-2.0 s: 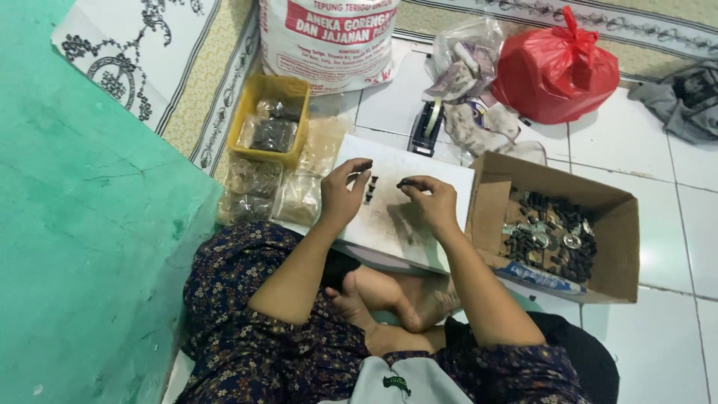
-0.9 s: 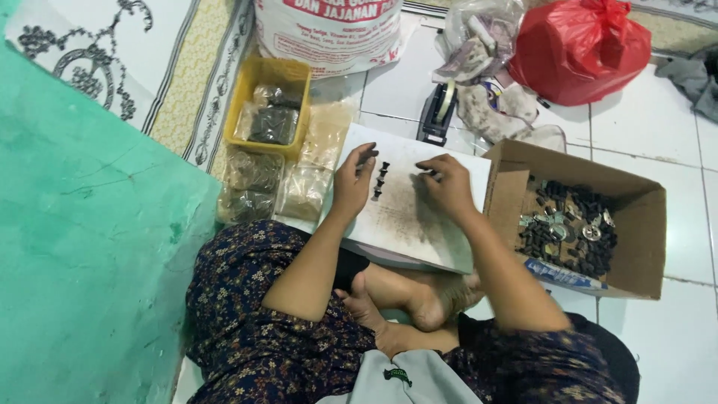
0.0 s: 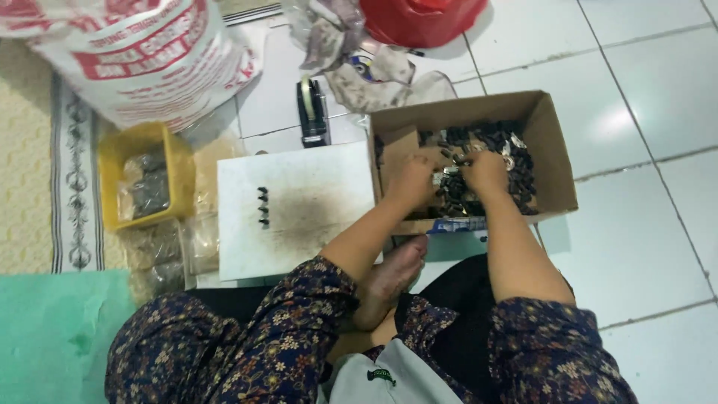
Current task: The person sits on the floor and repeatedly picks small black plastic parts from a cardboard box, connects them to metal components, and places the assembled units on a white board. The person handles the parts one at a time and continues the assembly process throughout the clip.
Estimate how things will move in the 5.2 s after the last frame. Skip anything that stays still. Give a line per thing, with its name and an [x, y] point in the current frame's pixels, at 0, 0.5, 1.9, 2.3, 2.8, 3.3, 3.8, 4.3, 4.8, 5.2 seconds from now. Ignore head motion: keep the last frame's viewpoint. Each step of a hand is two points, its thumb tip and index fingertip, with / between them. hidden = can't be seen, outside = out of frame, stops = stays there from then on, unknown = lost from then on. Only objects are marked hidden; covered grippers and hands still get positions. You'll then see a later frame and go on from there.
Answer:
small black plastic part: hidden hidden [448, 148] [352, 233] [348, 252] [348, 255] [349, 255] [350, 248] stops
left hand: [436, 183]/[434, 169] [427, 172]/[428, 167] [456, 155]/[451, 138] [347, 232]/[353, 231] [341, 250]/[349, 249] [343, 250]/[352, 252] [344, 251]/[352, 253] [342, 250]/[350, 248] [346, 249]/[354, 246] [348, 249]/[353, 247]
right hand: [467, 166]/[465, 158] [439, 168]/[434, 166] [494, 131]/[497, 128] [385, 207]/[385, 197] [348, 258]/[348, 250] [348, 262]/[346, 257] [349, 262]/[348, 258] [351, 252]/[352, 246] [350, 252]/[351, 249] [356, 250]/[351, 249]

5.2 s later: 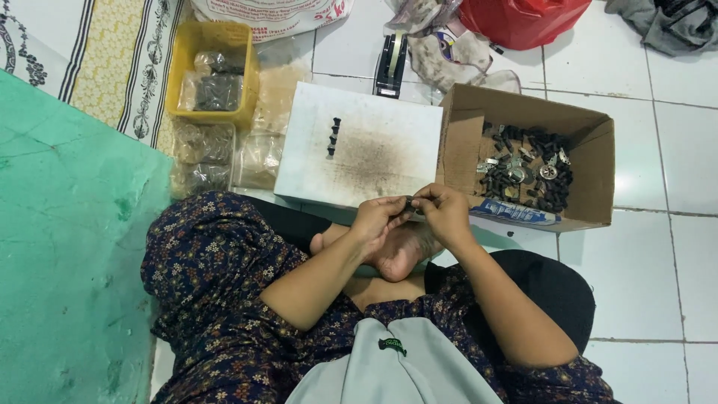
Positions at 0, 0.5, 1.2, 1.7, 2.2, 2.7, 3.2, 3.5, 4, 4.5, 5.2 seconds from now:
small black plastic part: [409, 201] [407, 195] [352, 119] [337, 112] stops
left hand: [406, 198]/[407, 199] [401, 191]/[404, 193] [318, 100]/[322, 97] [315, 96]/[325, 96] [319, 87]/[325, 83] [505, 151]/[511, 143] [500, 152]/[499, 154] [500, 151]/[500, 151] [513, 154]/[513, 141] [512, 161]/[502, 165] [506, 174]/[501, 178]
right hand: [416, 200]/[413, 198] [412, 194]/[411, 195] [352, 118]/[357, 114] [341, 111]/[341, 106] [378, 117]/[375, 107] [545, 156]/[550, 152] [543, 164]/[543, 158] [532, 161]/[535, 163] [531, 147]/[538, 147] [514, 160]/[516, 154] [517, 179]/[525, 170]

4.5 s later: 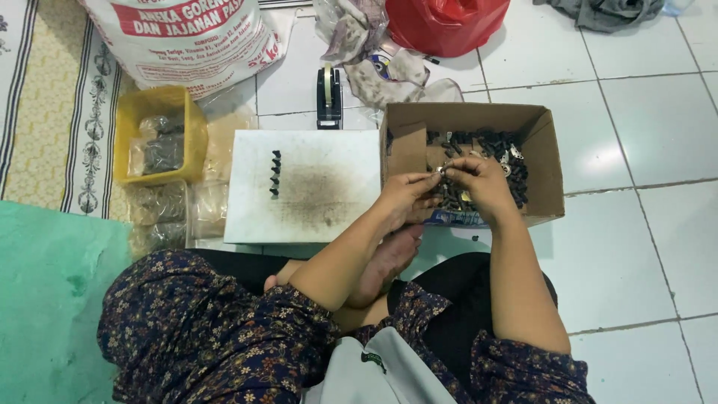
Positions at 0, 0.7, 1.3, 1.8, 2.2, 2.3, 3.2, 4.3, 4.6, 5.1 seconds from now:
small black plastic part: hidden hidden [440, 189] [383, 213] [372, 219] [369, 220] [371, 231] [302, 215] [277, 219] [279, 197]
left hand: [441, 175]/[438, 177] [437, 188]/[437, 192] [448, 195]/[435, 177] [388, 222]/[385, 205] [374, 228]/[364, 201] [370, 228]/[360, 202] [369, 235]/[362, 212] [295, 218]/[289, 210] [263, 216]/[261, 215] [245, 195]/[248, 194]
right hand: [444, 173]/[446, 166] [444, 194]/[449, 184] [472, 175]/[478, 174] [404, 209]/[406, 199] [375, 219]/[380, 211] [371, 220]/[375, 213] [373, 238]/[377, 229] [302, 227]/[300, 215] [275, 226]/[275, 215] [278, 203]/[277, 195]

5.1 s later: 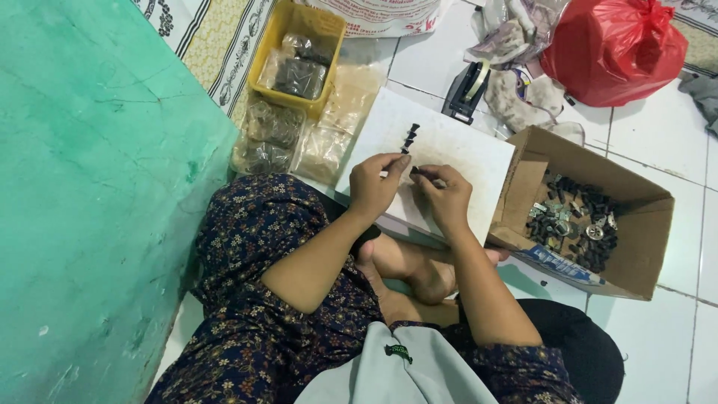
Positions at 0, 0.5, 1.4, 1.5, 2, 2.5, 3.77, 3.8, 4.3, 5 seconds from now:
small black plastic part: hidden hidden hidden hidden hidden hidden [485, 218] [484, 219] [477, 226] [472, 227]
left hand: [407, 158]/[405, 158] [411, 159]/[413, 157] [556, 211]/[556, 204] [554, 215]/[557, 211] [537, 216]/[538, 216] [559, 208]/[558, 206] [490, 222]/[490, 213] [488, 222]/[489, 213] [477, 231]/[478, 215] [477, 242]/[475, 225]
right hand: [417, 176]/[421, 169] [412, 169]/[415, 164] [606, 220]/[609, 211] [599, 236]/[606, 229] [564, 222]/[561, 214] [561, 228]/[558, 220] [504, 222]/[504, 217] [503, 222]/[502, 217] [488, 228]/[490, 226] [482, 230]/[481, 228]

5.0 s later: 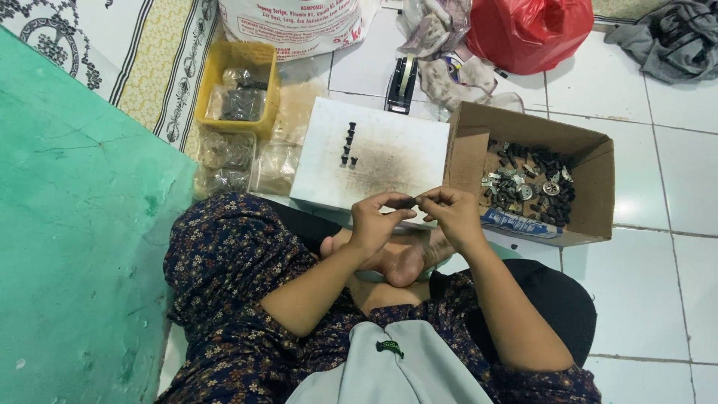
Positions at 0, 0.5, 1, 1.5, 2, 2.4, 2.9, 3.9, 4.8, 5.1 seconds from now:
small black plastic part: [412, 201] [416, 208] [412, 210] [381, 165] [355, 150] stops
left hand: [414, 212]/[409, 197] [414, 211]/[412, 198] [408, 211]/[407, 203] [364, 171]/[365, 157] [332, 146]/[339, 133] [333, 148]/[340, 133] [403, 157]/[413, 148] [496, 183]/[506, 168] [503, 171]/[506, 165] [503, 171]/[506, 164]
right hand: [419, 200]/[419, 199] [417, 208]/[418, 206] [412, 212]/[413, 209] [379, 169]/[383, 163] [356, 150]/[357, 144] [361, 154]/[360, 146] [490, 160]/[489, 150] [508, 179]/[511, 176] [531, 171]/[533, 166] [523, 166]/[525, 160]

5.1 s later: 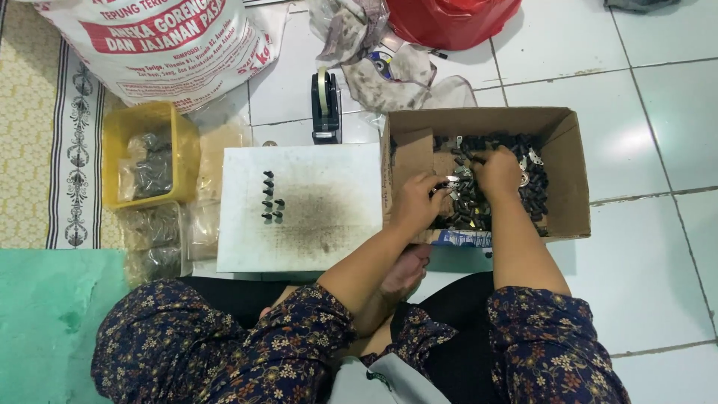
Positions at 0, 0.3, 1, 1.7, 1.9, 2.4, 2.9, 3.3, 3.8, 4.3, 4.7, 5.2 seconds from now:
small black plastic part: hidden hidden [464, 198] [490, 206] [495, 206] [467, 206] [445, 206] [430, 206] [462, 190] [465, 188] [447, 195] [404, 222]
left hand: [444, 189]/[446, 180] [439, 189]/[445, 180] [457, 207]/[456, 202] [482, 209]/[476, 206] [485, 209]/[482, 206] [438, 210]/[448, 194] [436, 215]/[447, 195] [447, 204]/[450, 194] [458, 197]/[458, 190] [465, 188]/[461, 183] [468, 191]/[462, 183] [425, 237]/[415, 211]
right hand: [477, 164]/[478, 156] [473, 170]/[481, 163] [462, 215]/[467, 201] [482, 216]/[489, 206] [485, 216]/[493, 206] [497, 204]/[498, 193] [499, 198]/[502, 202] [475, 200]/[482, 193] [469, 192]/[469, 184] [470, 189]/[472, 186] [492, 179]/[494, 171] [453, 206]/[469, 182]

